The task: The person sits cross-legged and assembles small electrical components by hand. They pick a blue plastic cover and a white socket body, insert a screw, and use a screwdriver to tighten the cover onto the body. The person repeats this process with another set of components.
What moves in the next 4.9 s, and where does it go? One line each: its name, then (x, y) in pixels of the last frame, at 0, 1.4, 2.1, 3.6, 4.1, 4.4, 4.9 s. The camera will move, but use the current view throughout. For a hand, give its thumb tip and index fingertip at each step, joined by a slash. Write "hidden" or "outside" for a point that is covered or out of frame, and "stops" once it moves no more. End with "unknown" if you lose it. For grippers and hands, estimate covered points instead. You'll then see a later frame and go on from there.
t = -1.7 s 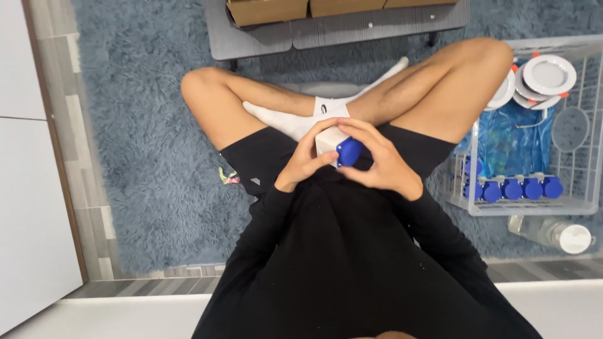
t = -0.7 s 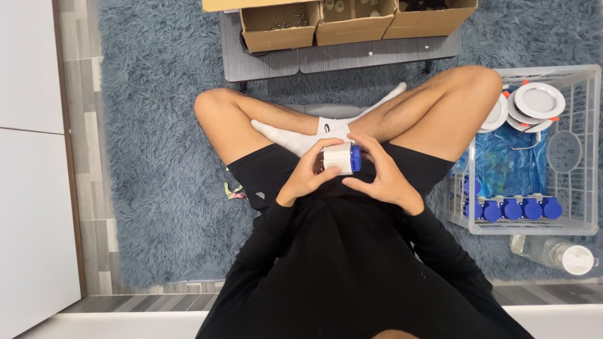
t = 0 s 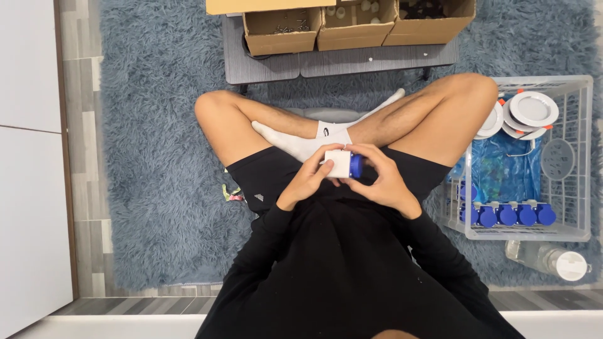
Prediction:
white socket with blue cover: (342, 164) (346, 162) (348, 161) (343, 168) (351, 165) (353, 169) (396, 166)
left hand: (330, 158)/(342, 144) (345, 182)/(343, 148) (344, 180)/(342, 146) (333, 167)/(341, 148) (349, 189)/(346, 147) (341, 173)/(348, 153) (374, 188)/(378, 150)
right hand: (344, 182)/(347, 146) (353, 163)/(352, 140) (349, 174)/(351, 146) (345, 185)/(348, 152) (354, 170)/(356, 144) (353, 184)/(357, 153) (391, 177)/(396, 149)

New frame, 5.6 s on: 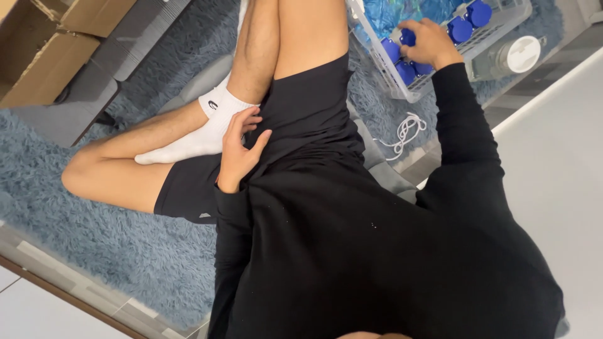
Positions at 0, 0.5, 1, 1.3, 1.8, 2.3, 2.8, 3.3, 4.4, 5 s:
blue socket cover: hidden hidden hidden hidden hidden outside (92, 65) (132, 47) (85, 26) (85, 26)
black rubber gasket: hidden hidden hidden hidden hidden hidden hidden outside (125, 16) (125, 44)
left hand: (268, 134)/(257, 108) (221, 139)/(204, 113) outside outside outside outside (109, 67)/(87, 42) (153, 55)/(142, 38) (136, 51)/(92, 26) (112, 57)/(103, 48)
right hand: (407, 50)/(401, 25) (398, 17)/outside outside outside outside outside outside outside (151, 6)/outside (146, 39)/(137, 35)

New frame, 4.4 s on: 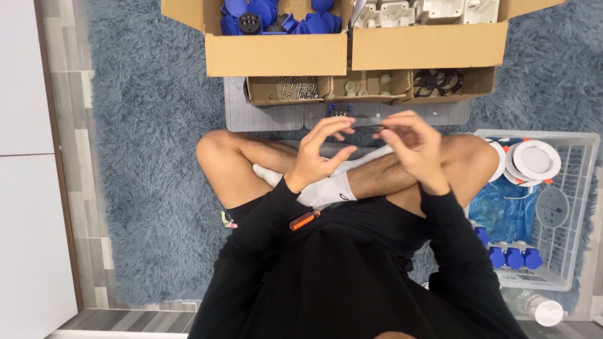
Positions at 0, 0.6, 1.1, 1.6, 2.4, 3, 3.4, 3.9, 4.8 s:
blue socket cover: (340, 112) (340, 112) (340, 112) (340, 117) (340, 113) (338, 117) (339, 125) (340, 127) (343, 136)
black rubber gasket: (367, 127) (347, 132) (343, 117) (339, 114) (339, 114) (340, 118) (343, 126) (344, 128) (345, 138)
left hand: (356, 147)/(351, 123) (334, 133)/(339, 130) (330, 124)/(334, 121) (329, 122)/(331, 118) (327, 125)/(330, 123) (344, 135)/(327, 106) (345, 141)/(327, 112) (345, 141)/(328, 114) (346, 154)/(332, 125)
right hand: (382, 130)/(382, 121) (356, 136)/(355, 131) (354, 125)/(352, 120) (351, 122)/(350, 118) (353, 126)/(349, 123) (354, 121)/(353, 118) (353, 119)/(352, 113) (353, 118)/(353, 115) (356, 120)/(356, 105)

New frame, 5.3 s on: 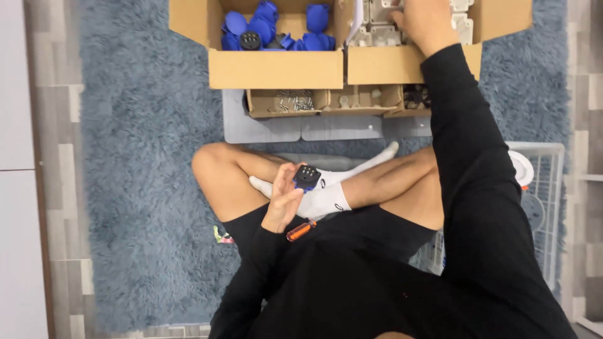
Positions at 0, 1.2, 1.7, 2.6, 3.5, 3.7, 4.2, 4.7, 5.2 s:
blue socket cover: (306, 178) (340, 180) (343, 181) (305, 179) (311, 183) (312, 183) (307, 179) (308, 182) (322, 183)
white socket body: hidden (349, 177) (352, 180) (315, 173) (320, 179) (321, 178) (317, 174) (315, 175) (327, 174)
small white plastic plug: hidden hidden hidden hidden hidden hidden (353, 142) (335, 181) (344, 179)
left hand: (304, 190)/(294, 168) (346, 197)/(342, 166) (347, 195)/(348, 170) (314, 178)/(311, 161) (319, 181)/(318, 165) (320, 180)/(318, 165) (312, 174)/(313, 161) (316, 179)/(316, 164) (337, 188)/(330, 165)

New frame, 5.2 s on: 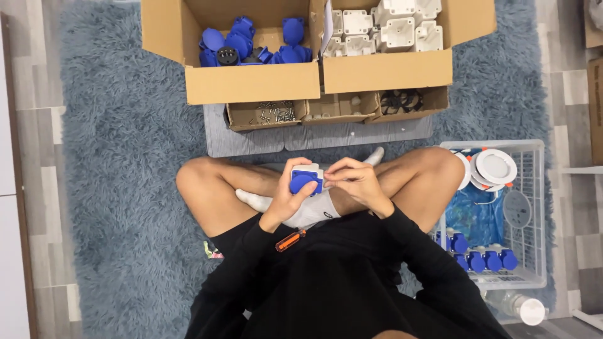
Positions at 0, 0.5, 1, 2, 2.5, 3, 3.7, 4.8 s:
blue socket cover: (305, 182) (325, 185) (320, 164) (323, 137) stops
white socket body: (310, 173) (320, 172) (319, 154) (322, 143) (319, 137) stops
orange-handled screwdriver: (298, 236) (298, 236) (298, 236) (330, 209) (371, 138) (297, 109) (362, 138) (362, 155)
small metal screw: hidden hidden hidden hidden hidden hidden (288, 133) (293, 164)
left hand: (318, 185)/(311, 163) (339, 187)/(321, 159) (336, 174)/(322, 144) (334, 149)/(319, 122) (310, 159)/(294, 141) (304, 183)/(297, 169) (277, 160)/(278, 141) (291, 167)/(294, 162)
right hand: (324, 182)/(325, 179) (332, 153)/(327, 170) (328, 173)/(323, 190) (327, 218)/(318, 195) (407, 136)/(428, 132) (311, 114)/(322, 108) (407, 141)/(420, 132) (391, 156)/(414, 133)

